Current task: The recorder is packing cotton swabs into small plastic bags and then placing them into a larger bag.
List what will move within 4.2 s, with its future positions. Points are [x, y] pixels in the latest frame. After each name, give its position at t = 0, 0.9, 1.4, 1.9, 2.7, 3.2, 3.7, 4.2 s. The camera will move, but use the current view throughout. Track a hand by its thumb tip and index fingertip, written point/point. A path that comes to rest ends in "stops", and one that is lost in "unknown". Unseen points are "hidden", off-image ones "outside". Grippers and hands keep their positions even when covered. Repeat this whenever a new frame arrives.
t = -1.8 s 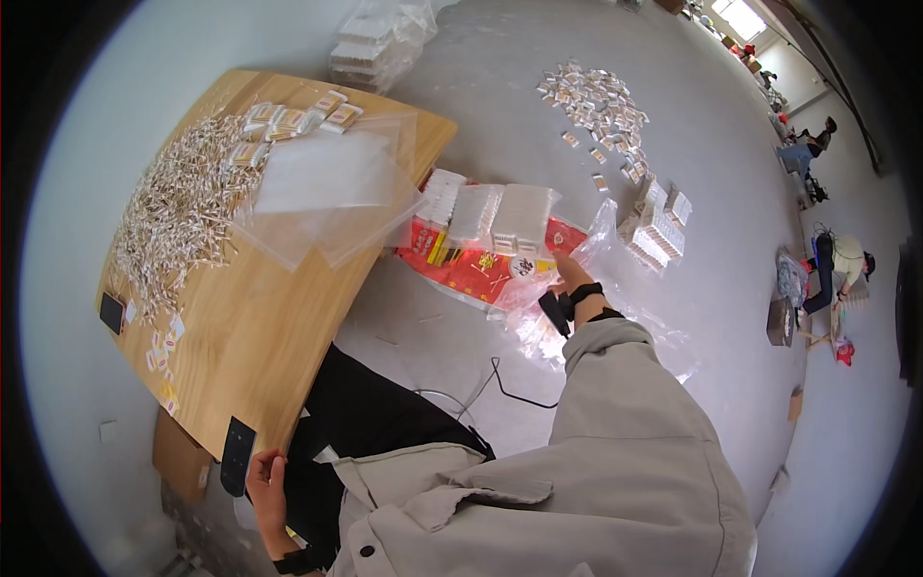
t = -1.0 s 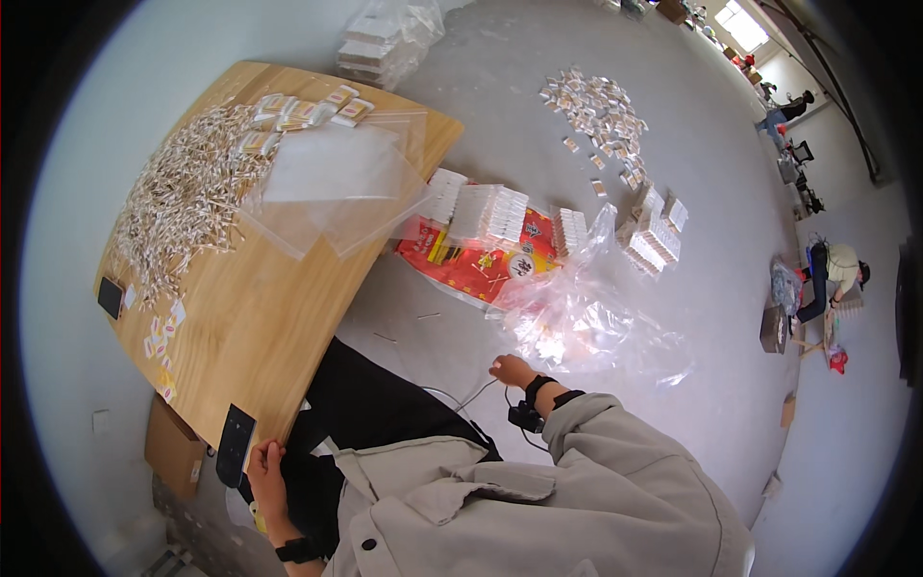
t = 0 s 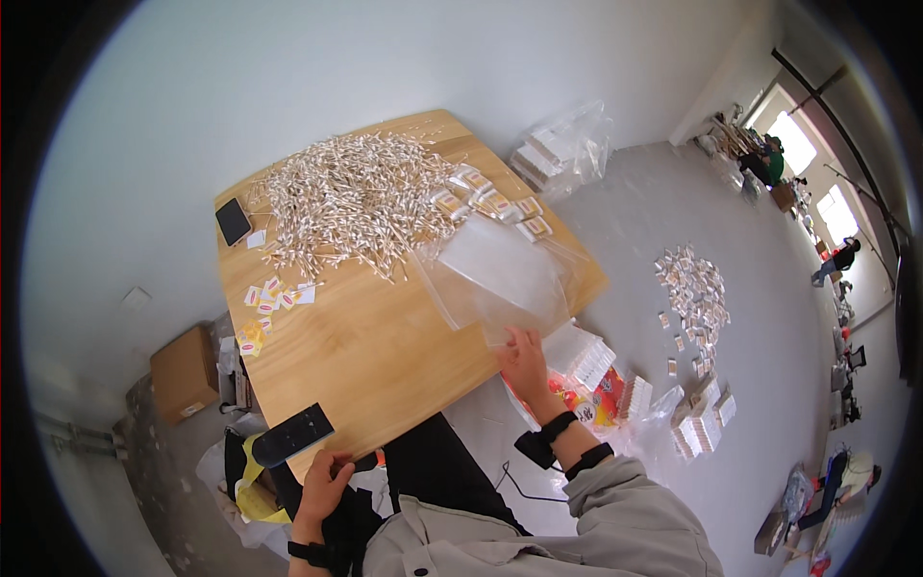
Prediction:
clear plastic bag: [498, 274] [489, 274] [366, 367] [350, 447] [317, 480] [325, 486] [324, 480] [304, 479]
left hand: [351, 468]/[347, 458] [346, 462]/[348, 457] [340, 417]/[355, 407] [307, 452]/[317, 457] [350, 491]/[354, 491] [354, 493]/[360, 491] [359, 490]/[362, 490] [354, 493]/[351, 494]
right hand: [505, 347]/[509, 334] [507, 281]/[509, 277] [431, 391]/[430, 386] [411, 430]/[412, 420] [359, 509]/[345, 485] [363, 507]/[353, 486] [367, 493]/[361, 481] [366, 483]/[353, 474]

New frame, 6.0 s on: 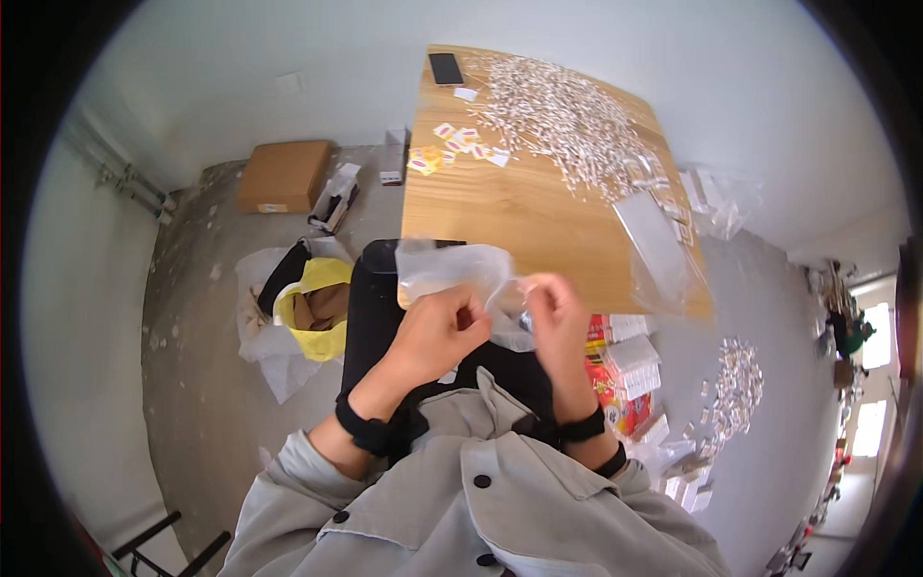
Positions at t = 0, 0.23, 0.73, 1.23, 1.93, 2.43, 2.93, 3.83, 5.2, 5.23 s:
clear plastic bag: [461, 278] [492, 271] [504, 257] [522, 258] [576, 254] [524, 251] [515, 286] [520, 273] [518, 239] [516, 239]
left hand: [489, 321]/[474, 323] [480, 306]/[467, 315] [535, 309]/[524, 282] [507, 264]/[502, 254] [525, 297]/[520, 258] [499, 250]/[500, 251] [459, 274]/[464, 254] [478, 261]/[487, 246] [493, 287]/[494, 258] [492, 288]/[493, 259]
right hand: [534, 292]/[531, 289] [577, 271]/[575, 265] [556, 286]/[550, 275] [562, 311]/[568, 298] [615, 250]/[578, 220] [535, 312]/[565, 274] [549, 313]/[542, 300] [548, 288]/[555, 259] [525, 258]/[527, 243] [516, 268]/[515, 255]

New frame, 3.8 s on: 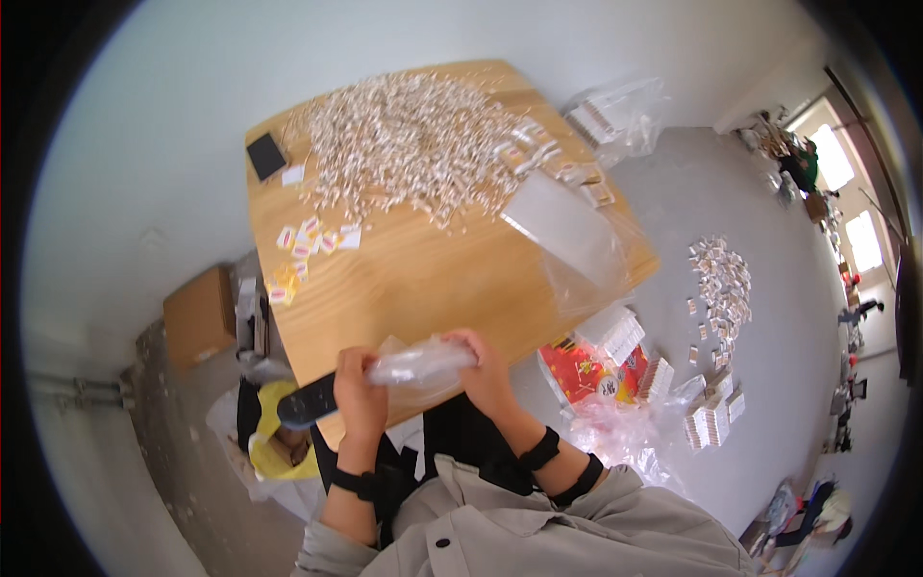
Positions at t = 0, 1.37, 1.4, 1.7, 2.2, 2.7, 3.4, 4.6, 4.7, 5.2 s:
clear plastic bag: [421, 364] [404, 323] [403, 322] [410, 322] [414, 329] stops
stack of small cotton swab packs: [562, 169] [562, 169] [562, 169] [562, 169] [562, 169] [555, 162] [501, 242] [468, 275] stops
left hand: [375, 373]/[373, 357] [407, 380]/[394, 351] [407, 382]/[394, 352] [410, 381]/[403, 343] [399, 385]/[387, 350] [400, 397]/[356, 351] [399, 385]/[356, 337] [396, 375]/[357, 330] stops
right hand: [455, 367]/[448, 336] [414, 354]/[407, 339] [412, 365]/[404, 354] [432, 320]/[432, 316] [486, 238]/[483, 224] [555, 180]/[568, 152] [513, 264]/[511, 230] [481, 291]/[470, 252] [482, 297]/[475, 258] [477, 294]/[479, 255]

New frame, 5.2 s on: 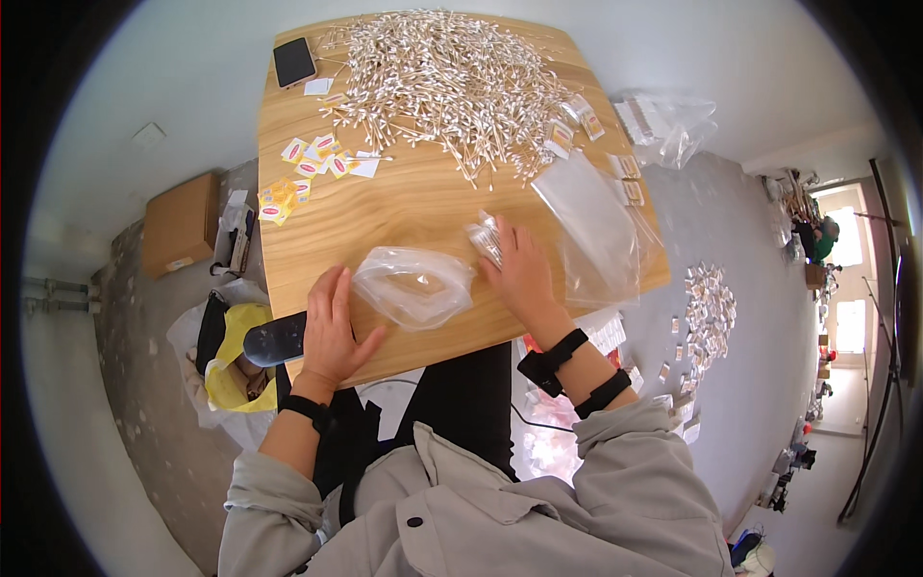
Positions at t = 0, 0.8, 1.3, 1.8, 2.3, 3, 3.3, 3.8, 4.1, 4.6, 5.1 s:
clear plastic bag: [412, 286] [396, 269] [398, 266] [393, 272] [386, 275] [385, 255] [379, 252] [391, 260] [389, 270] [381, 279] [380, 285]
stack of small cotton swab packs: [487, 239] [426, 293] [404, 284] [403, 290] [380, 291] [378, 265] [363, 269] [369, 277] [372, 282] [366, 294] [366, 300]
left hand: [380, 326]/[348, 269] [389, 294]/[368, 288] [406, 322]/[397, 313] [356, 302]/[347, 288] [334, 311]/[323, 296] [376, 328]/[377, 267] [362, 325]/[360, 266] [363, 327]/[360, 278] [368, 337]/[362, 279] [366, 351]/[354, 291] [370, 357]/[353, 298]
right hand: [485, 258]/[498, 218] [422, 283]/[419, 281] [390, 259]/[384, 261] [385, 274]/[387, 263] [373, 269]/[387, 249] [378, 264]/[376, 254] [368, 263]/[366, 262] [368, 297]/[359, 281] [618, 193]/[613, 181] [647, 190]/[645, 172] [617, 186]/[618, 165]

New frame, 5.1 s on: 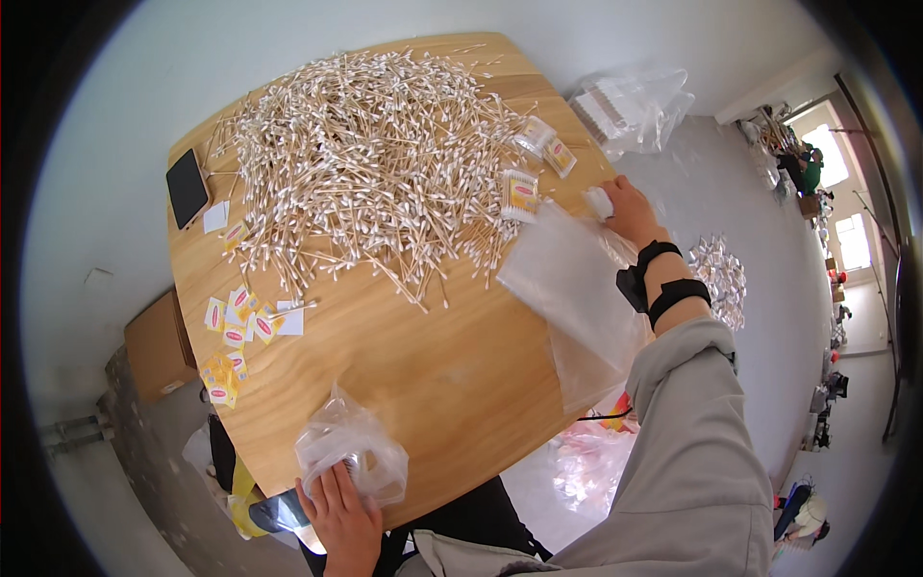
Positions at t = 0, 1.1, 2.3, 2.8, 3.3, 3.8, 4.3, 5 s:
clear plastic bag: [353, 452] [355, 431] [332, 423] [332, 406] [350, 408] [349, 423] [352, 429] [339, 416]
stack of small cotton swab packs: [346, 462] [343, 434] hidden hidden hidden hidden hidden hidden
stack of small cotton swab packs: [598, 203] [483, 381] [354, 387] [347, 391] [360, 397] [365, 409] [370, 424] [355, 418]
left hand: [370, 506]/[333, 461] [363, 470]/[349, 435] [376, 471]/[359, 442] [363, 447]/[345, 433] [370, 436]/[343, 418] [377, 441]/[362, 431] [366, 446]/[362, 438] [360, 440]/[346, 427]
right hand: [605, 218]/[602, 191] [489, 405]/[501, 365] [344, 398]/[357, 365] [357, 390]/[363, 365] [394, 388]/[379, 377] [386, 433]/[387, 401] [378, 474]/[377, 446] [389, 423]/[383, 408]

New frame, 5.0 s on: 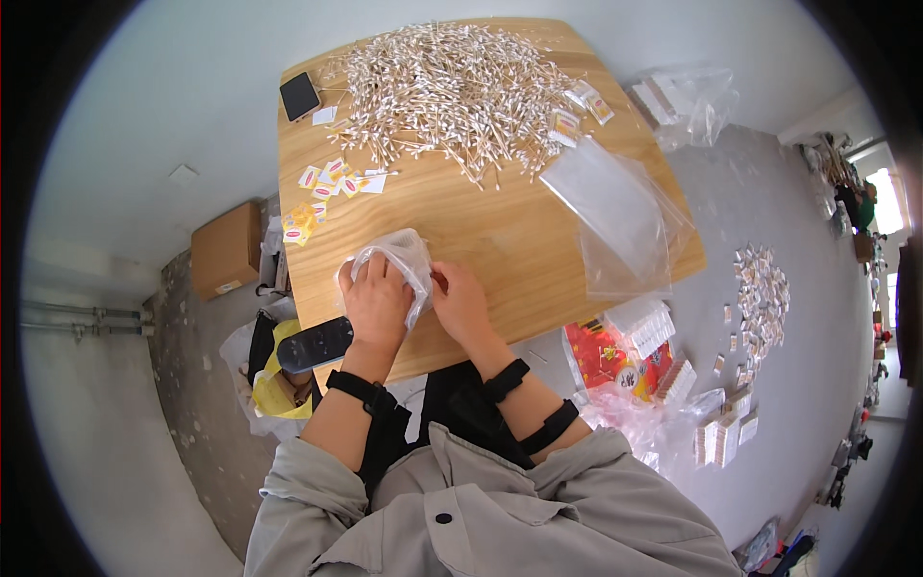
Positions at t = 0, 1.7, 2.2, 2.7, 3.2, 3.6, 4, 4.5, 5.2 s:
clear plastic bag: [392, 264] [367, 273] [363, 270] [361, 268] [363, 270] [361, 275] [360, 271] [360, 281] [362, 290]
stack of small cotton swab packs: [405, 271] [386, 250] [379, 246] [381, 245] [384, 243] [386, 245] [385, 245] [386, 256] [385, 269]
left hand: [404, 288]/[397, 271] [386, 287]/[382, 253] [377, 282]/[374, 254] [384, 272]/[373, 251] [387, 282]/[376, 246] [381, 282]/[379, 245] [379, 280]/[382, 240] [377, 287]/[372, 249] [383, 268]/[376, 268]
right hand: [433, 280]/[431, 268] [410, 279]/[414, 277] [393, 262]/[398, 261] [378, 239]/[387, 240] [383, 282]/[397, 255] [386, 288]/[396, 275] [389, 301]/[388, 294] [596, 124]/[605, 109] [601, 108]/[585, 91]

